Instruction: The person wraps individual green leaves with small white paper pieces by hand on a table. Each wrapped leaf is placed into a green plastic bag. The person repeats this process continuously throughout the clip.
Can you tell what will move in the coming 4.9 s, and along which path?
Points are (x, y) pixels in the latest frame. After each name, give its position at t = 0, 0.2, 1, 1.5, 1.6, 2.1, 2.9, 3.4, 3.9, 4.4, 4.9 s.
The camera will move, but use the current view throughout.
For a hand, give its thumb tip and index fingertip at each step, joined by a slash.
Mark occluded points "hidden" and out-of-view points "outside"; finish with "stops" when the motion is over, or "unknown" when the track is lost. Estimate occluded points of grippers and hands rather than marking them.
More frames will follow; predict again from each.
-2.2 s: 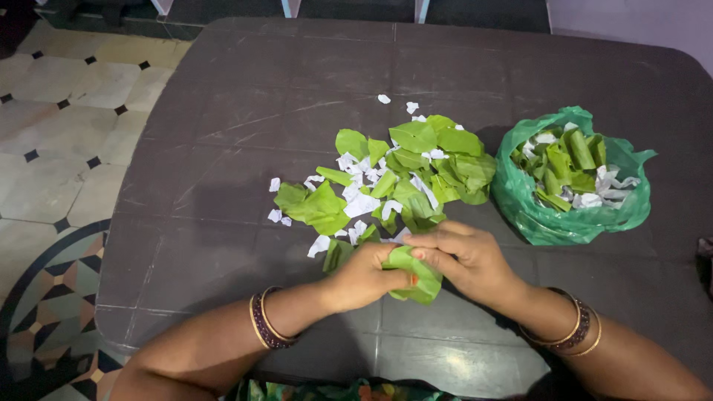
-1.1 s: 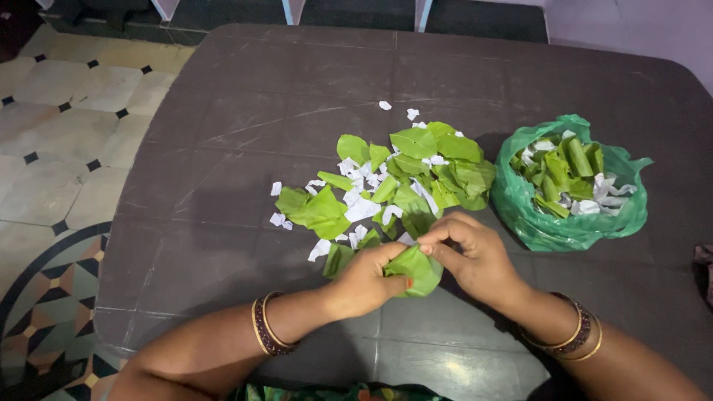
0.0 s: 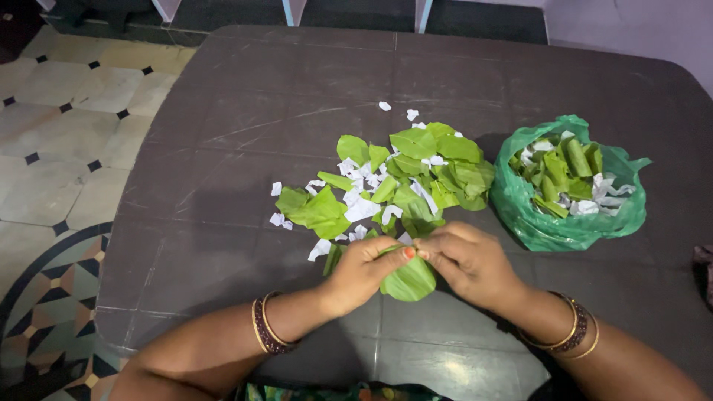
broad green leaf: (409, 278) (403, 272) (407, 259) (409, 268) (411, 269) (403, 262) (395, 252) (396, 249) (397, 246) (393, 239) (408, 256)
left hand: (409, 255)/(414, 259) (403, 248)/(408, 251) (410, 262)/(417, 253) (411, 263)/(418, 264) (411, 264)/(419, 265) (407, 253)/(415, 260) (404, 247)/(412, 259) (407, 252)/(418, 259) (407, 252)/(414, 261) (402, 245)/(413, 250) (396, 235)/(398, 244)
right hand: (424, 255)/(421, 244) (422, 260)/(418, 247) (427, 244)/(426, 234) (424, 253)/(421, 248) (425, 252)/(422, 248) (422, 258)/(414, 242) (424, 267)/(421, 256) (422, 254)/(421, 244) (418, 258)/(411, 252) (422, 264)/(415, 247) (421, 275)/(406, 233)

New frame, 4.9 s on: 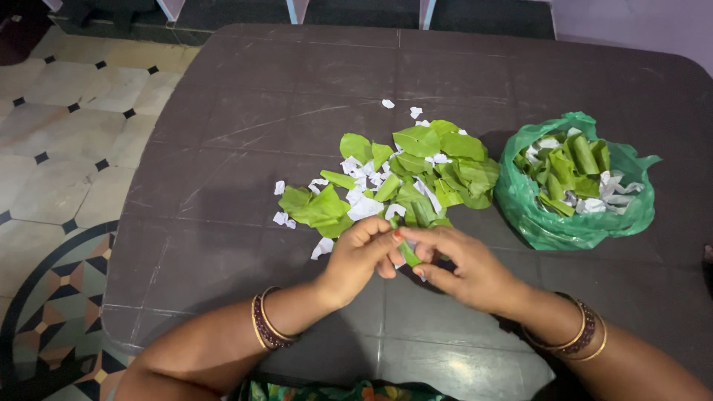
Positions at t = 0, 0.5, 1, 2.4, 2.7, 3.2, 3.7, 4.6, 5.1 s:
broad green leaf: (408, 253) (411, 275) hidden hidden hidden hidden hidden hidden hidden
crumpled white paper piece: (429, 263) (429, 263) (429, 263) (429, 263) (429, 263) (438, 257) (421, 255) (410, 254) (413, 256)
left hand: (395, 232)/(398, 241) (398, 252)/(410, 243) (412, 284)/(420, 273) (413, 282)/(425, 246) (411, 277)/(421, 248) (410, 271)/(423, 248) (412, 253)/(406, 239) (404, 251)/(403, 220) (397, 248)/(393, 216)
right hand: (420, 272)/(405, 230) (420, 281)/(405, 265) (594, 159)/(588, 152) (543, 184)/(546, 178) (529, 188)/(537, 175) (427, 256)/(429, 245) (420, 247)/(425, 246) (413, 266)/(405, 249) (414, 274)/(420, 263)

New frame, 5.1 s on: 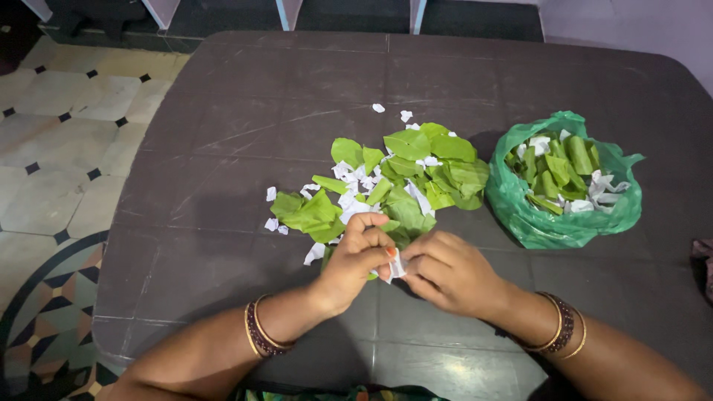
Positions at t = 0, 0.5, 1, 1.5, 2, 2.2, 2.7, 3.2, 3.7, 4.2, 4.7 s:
crumpled white paper piece: (397, 264) (408, 265) (406, 267) (408, 254) (414, 264) (406, 261) (415, 264) (408, 258) (389, 246) (404, 253) (417, 249)
left hand: (389, 253)/(385, 221) (408, 274)/(401, 234) (399, 268)/(394, 231) (399, 257)/(397, 240) (406, 268)/(395, 256) (394, 255)/(391, 245) (398, 257)/(400, 251) (400, 261)/(398, 243) (397, 259)/(391, 230) (398, 261)/(397, 249) (397, 264)/(410, 252)
right hand: (406, 279)/(411, 268) (417, 268)/(404, 246) (422, 259)/(409, 257) (422, 253)/(416, 241) (425, 249)/(411, 246) (420, 255)/(409, 247) (425, 254)/(411, 248) (422, 254)/(406, 241) (414, 257)/(406, 244) (422, 249)/(412, 241) (426, 240)/(418, 213)

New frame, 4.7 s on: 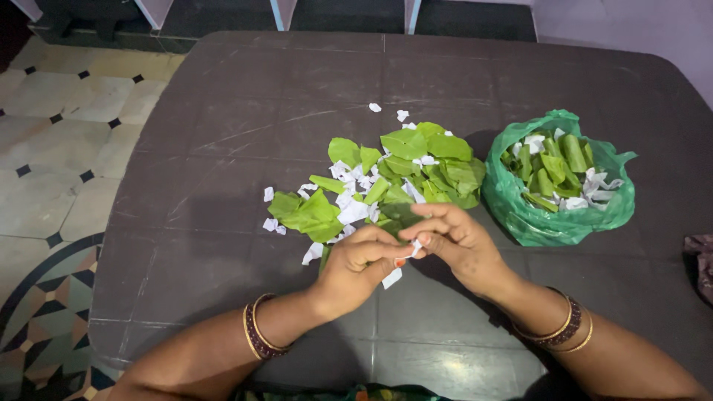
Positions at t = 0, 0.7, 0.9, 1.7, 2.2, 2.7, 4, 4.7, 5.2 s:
crumpled white paper piece: (416, 247) (401, 244) (405, 247) (508, 182) (530, 166) (547, 153) stops
small green leaf: hidden hidden hidden hidden hidden hidden (407, 268) (409, 255) (399, 254)
left hand: (395, 262)/(409, 250) (396, 251)/(395, 241) (395, 252)/(393, 248) (409, 274)/(418, 243) (413, 278)/(417, 270) (392, 247)/(403, 234) (409, 274)/(394, 254) (388, 253)/(399, 242) (401, 260)/(397, 250)
right hand: (425, 238)/(416, 211) (415, 255)/(414, 228) (414, 260)/(411, 239) (512, 187)/(507, 175) (556, 159)/(546, 148) (469, 210)/(470, 204) (419, 268)/(416, 264) (435, 254)/(422, 246) (422, 262)/(415, 243)

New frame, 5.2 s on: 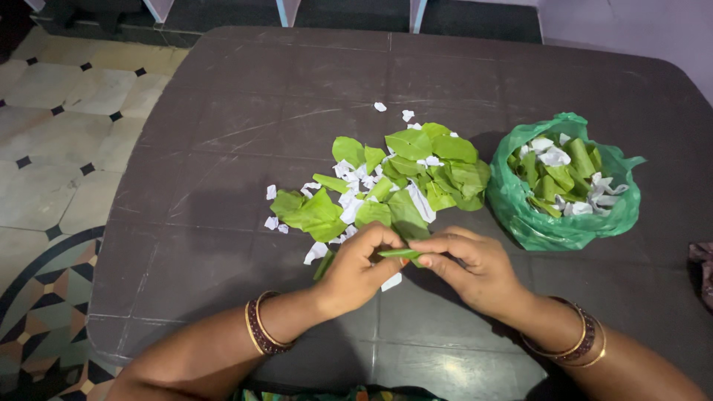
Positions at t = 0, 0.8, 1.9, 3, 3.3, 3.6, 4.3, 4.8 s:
small green leaf: (401, 254) (411, 248) (412, 268) (407, 277) (408, 278) (410, 266) (410, 268) (403, 260)
left hand: (403, 260)/(399, 250) (387, 258)/(396, 233) (406, 262)/(415, 261) (411, 263)/(410, 268) (405, 258)/(409, 264) (394, 250)/(405, 250) (398, 251)/(405, 249) (391, 247)/(399, 239)
right hand: (424, 262)/(418, 243) (445, 245)/(426, 233) (427, 263)/(418, 247) (418, 261)/(418, 247) (417, 267)/(412, 251) (418, 257)/(408, 239) (418, 258)/(409, 245) (420, 270)/(405, 251)

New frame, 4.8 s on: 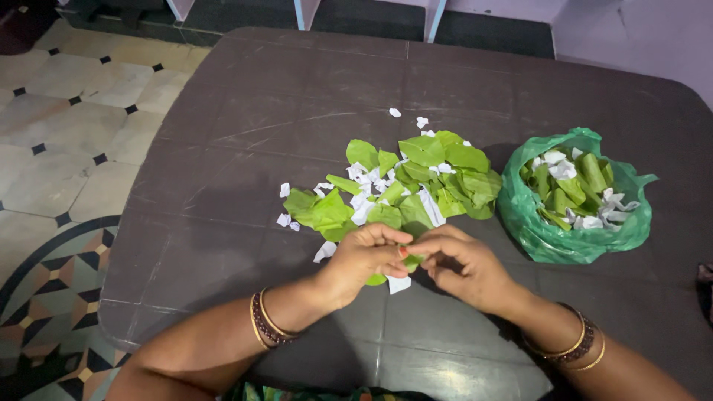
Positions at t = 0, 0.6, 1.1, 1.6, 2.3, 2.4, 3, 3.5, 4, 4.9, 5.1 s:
large pale green leaf: (416, 214) (416, 214) (416, 214) (416, 214) (416, 214) (416, 214) (416, 214) (410, 227) (404, 241) (412, 279) (409, 284)
left hand: (401, 248)/(408, 240) (411, 261)/(414, 250) (398, 260)/(400, 230) (413, 269)/(416, 244) (418, 270)/(419, 247) (418, 273)/(420, 253) (412, 279)/(416, 269) (403, 250)/(406, 232) (407, 252)/(409, 240) (415, 261)/(419, 257) (417, 267)/(418, 263)
right hand: (428, 273)/(414, 252) (431, 256)/(434, 248) (425, 270)/(411, 252) (430, 265)/(424, 256) (612, 157)/(618, 155) (603, 152)/(603, 150) (543, 170)/(550, 172) (425, 225)/(433, 219) (432, 242)/(425, 235) (431, 252)/(427, 244) (433, 262)/(424, 251)

